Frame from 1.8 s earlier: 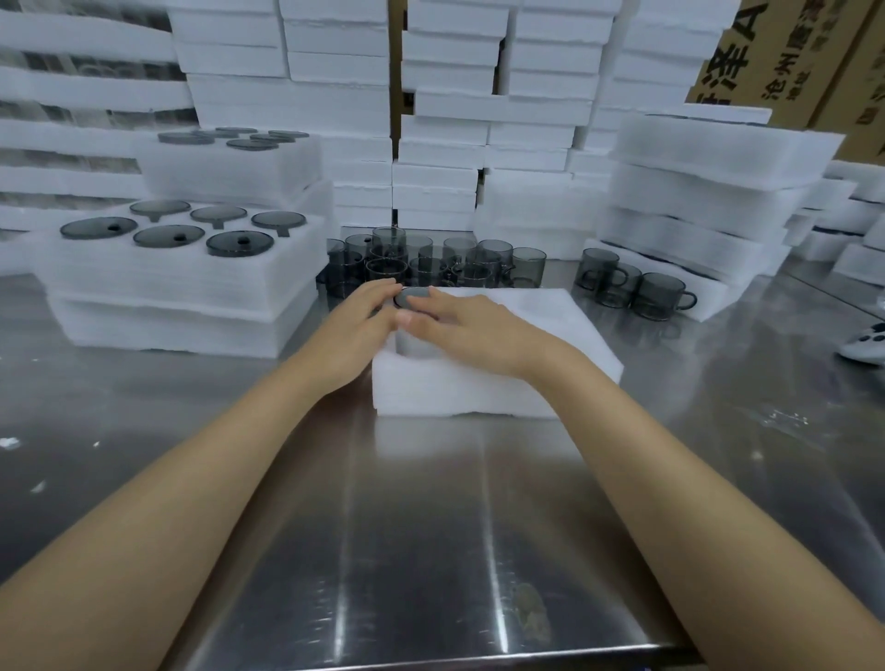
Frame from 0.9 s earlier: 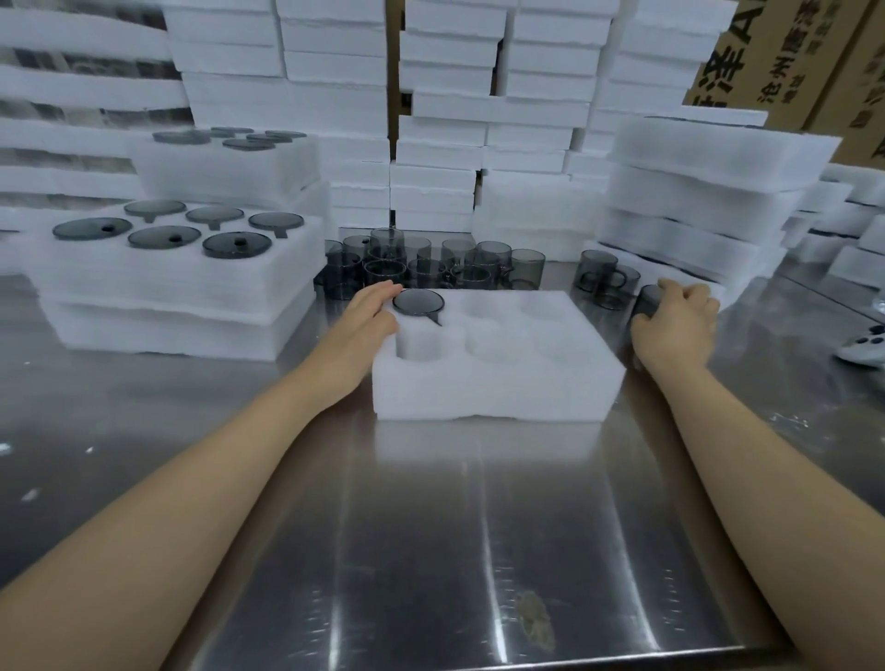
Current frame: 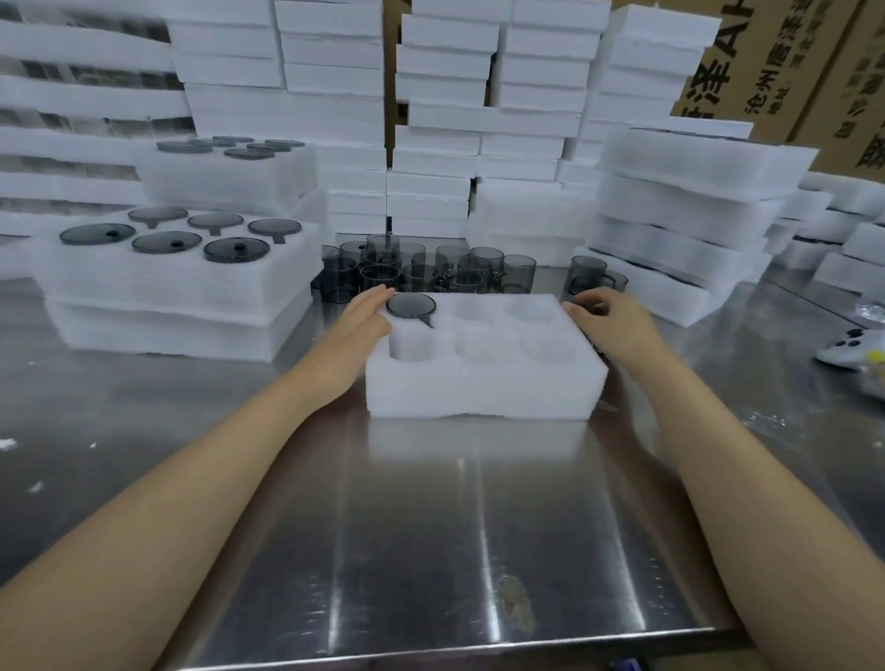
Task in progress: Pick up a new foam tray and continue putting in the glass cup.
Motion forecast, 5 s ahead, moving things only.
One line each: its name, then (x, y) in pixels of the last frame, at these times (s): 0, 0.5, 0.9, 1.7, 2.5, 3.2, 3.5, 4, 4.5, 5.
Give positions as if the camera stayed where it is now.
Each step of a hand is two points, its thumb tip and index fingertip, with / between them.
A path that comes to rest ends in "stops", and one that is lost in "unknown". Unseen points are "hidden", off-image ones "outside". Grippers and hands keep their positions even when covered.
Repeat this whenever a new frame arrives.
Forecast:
smoky glass cup: (592, 304) (600, 255) (499, 272) (469, 295) (464, 302) (470, 307) stops
smoky glass cup: (613, 284) (613, 284) (613, 284) (613, 284) (613, 284) (613, 284) (594, 294) (581, 302) (607, 258) (548, 266)
right hand: (564, 301)/(573, 297) (586, 252)/(604, 227) (513, 263)/(522, 249) (468, 296)/(482, 295) (437, 329)/(437, 297) (620, 313)/(619, 282) (605, 317)/(603, 287) (572, 316)/(573, 290) (597, 258)/(606, 279) (541, 266)/(553, 264)

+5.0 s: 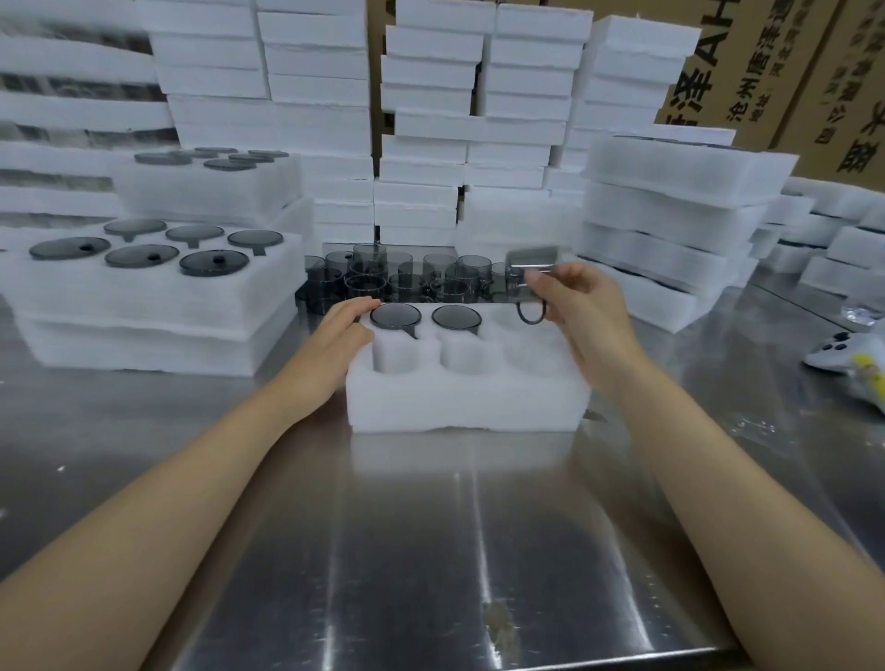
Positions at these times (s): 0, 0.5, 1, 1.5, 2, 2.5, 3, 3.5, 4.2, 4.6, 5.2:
smoky glass cup: (531, 275) (516, 290) (523, 297) (520, 305) (510, 314) stops
smoky glass cup: (569, 281) (569, 281) (569, 281) (569, 281) (569, 281) (569, 281) (570, 283) (573, 288) (427, 261) (452, 284) (379, 328)
left hand: (367, 330)/(385, 298) (369, 329)/(385, 300) (369, 329)/(385, 300) (369, 328)/(385, 299) (368, 329)/(385, 299) (369, 328)/(384, 297) (370, 330)/(388, 301) (372, 325)/(388, 299) (372, 329)/(379, 296) (376, 328)/(382, 295) (368, 322)/(393, 323)
right hand: (526, 274)/(538, 272) (512, 285)/(520, 285) (506, 301)/(511, 286) (573, 245)/(538, 266) (487, 326)/(481, 301) (573, 293)/(550, 298) (579, 307)/(593, 267) (566, 297)/(581, 294) (438, 269)/(442, 281) (429, 259)/(416, 273) (384, 371)/(386, 354)

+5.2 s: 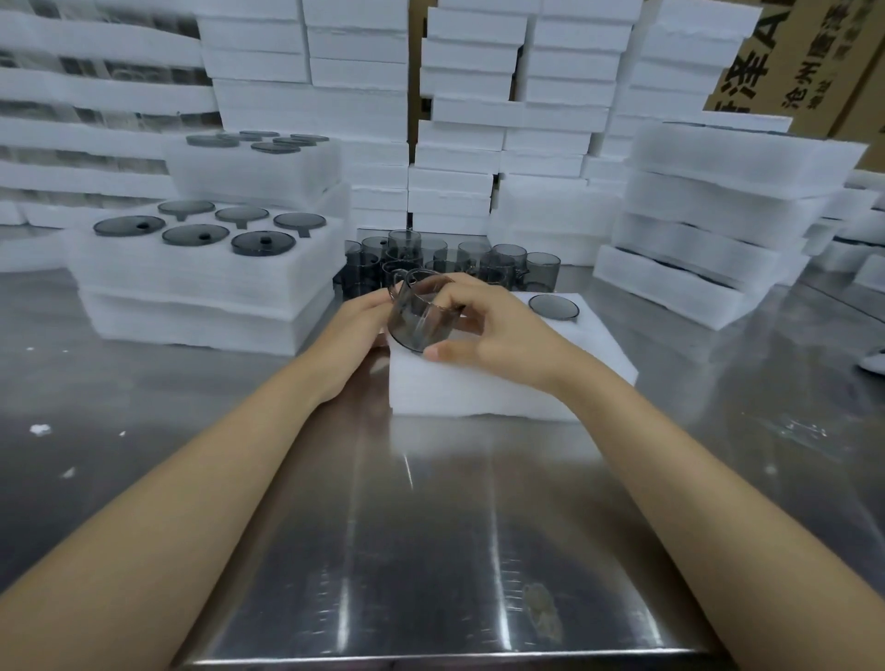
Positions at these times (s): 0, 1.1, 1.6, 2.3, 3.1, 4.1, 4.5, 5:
smoky glass cup: (422, 313) (428, 335) stops
smoky glass cup: (542, 271) (542, 271) (542, 271) (542, 271) (564, 280) (558, 276) (513, 315) (509, 323)
left hand: (408, 307)/(433, 308) (409, 300)/(430, 285) (414, 308)/(422, 284) (432, 310)/(425, 282) (433, 312)/(433, 290) (405, 291)/(431, 290) stops
right hand: (425, 355)/(428, 339) (400, 348)/(408, 283) (387, 374)/(405, 297) (598, 304)/(599, 278) (576, 290)/(579, 287) (544, 239)/(537, 263) (483, 313)/(490, 297) (480, 342)/(474, 282)

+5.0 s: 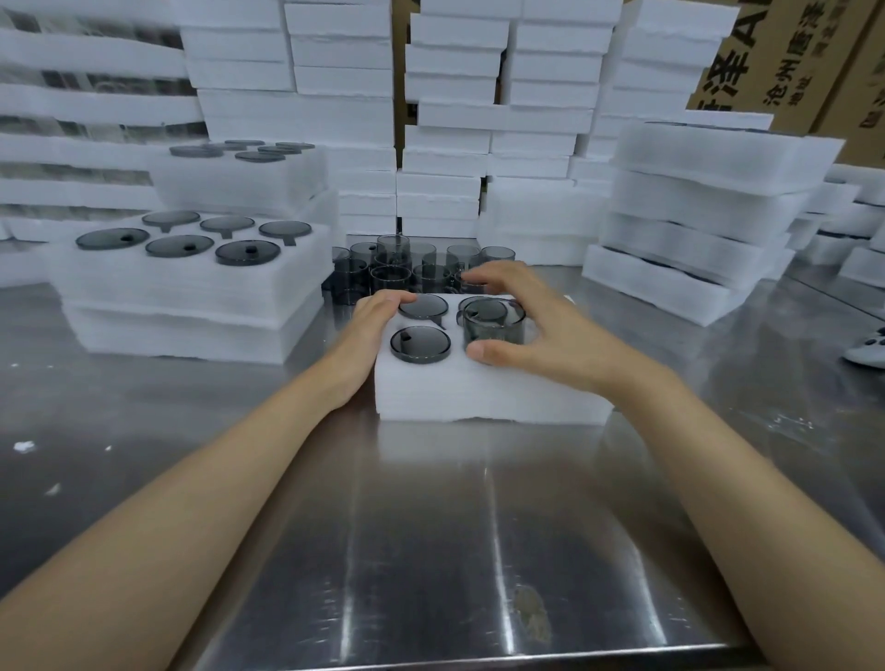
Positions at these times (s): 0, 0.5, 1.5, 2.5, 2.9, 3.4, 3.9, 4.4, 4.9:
smoky glass cup: (494, 327) (488, 350) stops
smoky glass cup: (496, 256) (496, 256) (496, 256) (601, 301) (616, 287) (570, 324) (558, 336) (564, 335) (558, 343)
left hand: (393, 297)/(420, 295) (395, 298)/(420, 295) (401, 318)/(422, 297) stops
right hand: (466, 345)/(460, 286) (475, 408)/(456, 311) (523, 274)/(528, 259) (591, 290)/(608, 311) (630, 237)/(597, 279) (559, 286)/(582, 311) (541, 311)/(570, 324) (541, 243)/(547, 239) (503, 320)/(498, 293)

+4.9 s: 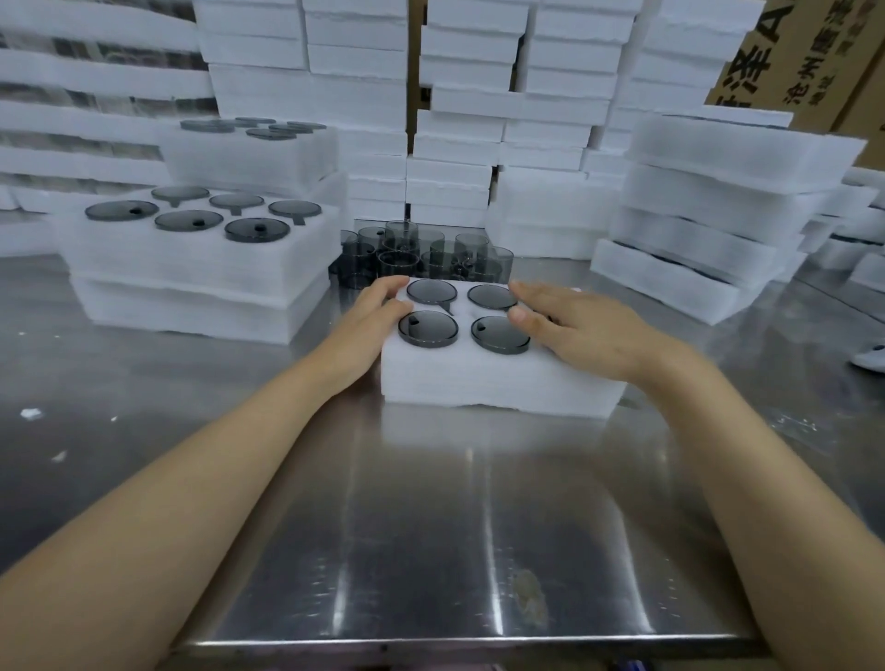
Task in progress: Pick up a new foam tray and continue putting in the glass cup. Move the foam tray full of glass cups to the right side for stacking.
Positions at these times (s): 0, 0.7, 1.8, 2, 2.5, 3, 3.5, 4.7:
white foam tray: (503, 347) (499, 345) (487, 283) (489, 282) (489, 282) (509, 238) (455, 129) (420, 219)
smoky glass cup: (431, 292) (431, 292) (421, 235) (420, 234) (422, 234) (448, 169) (412, 108) (397, 197)
smoky glass cup: (492, 296) (492, 296) (488, 240) (489, 238) (488, 239) (512, 185) (449, 103) (430, 203)
smoky glass cup: (548, 298) (548, 298) (555, 242) (558, 241) (555, 241) (574, 200) (491, 95) (463, 207)
smoky glass cup: (427, 328) (427, 328) (416, 305) (418, 305) (418, 304) (440, 216) (404, 153) (386, 207)
smoky glass cup: (499, 333) (499, 333) (487, 312) (487, 315) (487, 312) (513, 235) (440, 150) (422, 213)
smoky glass cup: (566, 333) (569, 338) (555, 315) (557, 313) (555, 315) (587, 255) (484, 147) (462, 220)
left hand: (411, 300)/(420, 279) (409, 298)/(403, 324) (454, 302)/(420, 237) (467, 315)/(412, 242) (466, 308)/(406, 252) (382, 273)/(402, 266) (402, 300)/(394, 264) (404, 307)/(401, 276)
right hand: (511, 308)/(506, 281) (586, 283)/(572, 297) (532, 307)/(552, 251) (511, 320)/(598, 242) (555, 294)/(558, 249) (604, 245)/(585, 239) (493, 137)/(528, 119) (472, 211)/(485, 223)

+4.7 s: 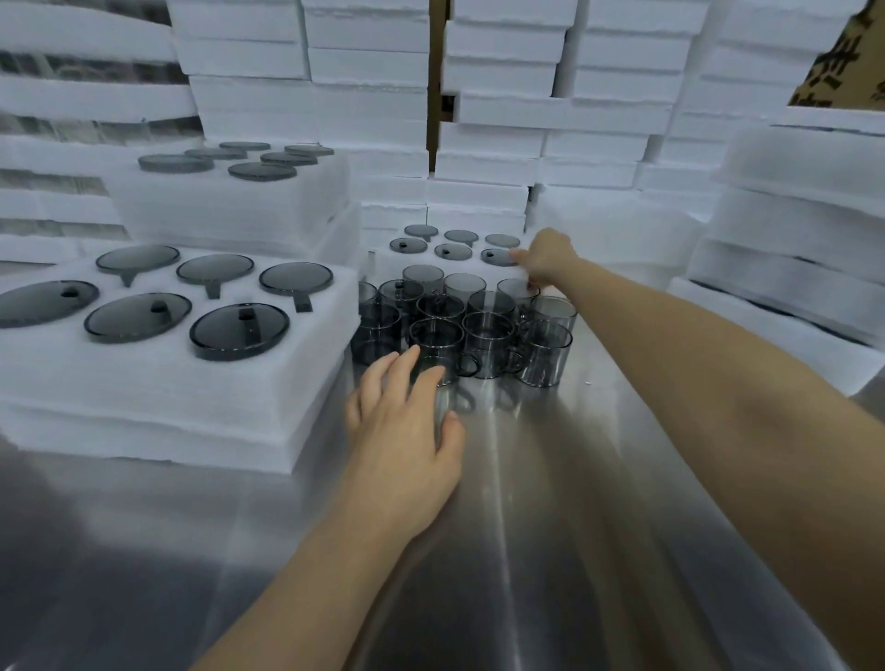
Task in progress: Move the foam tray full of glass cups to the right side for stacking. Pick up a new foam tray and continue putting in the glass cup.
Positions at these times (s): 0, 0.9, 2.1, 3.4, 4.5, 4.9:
white foam tray: (451, 259) (468, 280) stops
white foam tray: (615, 224) (608, 87) (539, 504) (571, 478) (599, 504) (599, 504)
smoky glass cup: (516, 302) (516, 302) (516, 302) (532, 298) (462, 364) (465, 381)
left hand: (449, 404)/(441, 355) (446, 400)/(440, 354) (425, 423)/(454, 364) (450, 406)/(463, 366) (410, 395)/(447, 391) (427, 388)/(461, 399)
right hand: (513, 246)/(531, 262) (574, 193)/(584, 159) (636, 351)/(632, 318) (555, 347)/(564, 351) (514, 396)/(491, 398) (496, 412)/(455, 374)

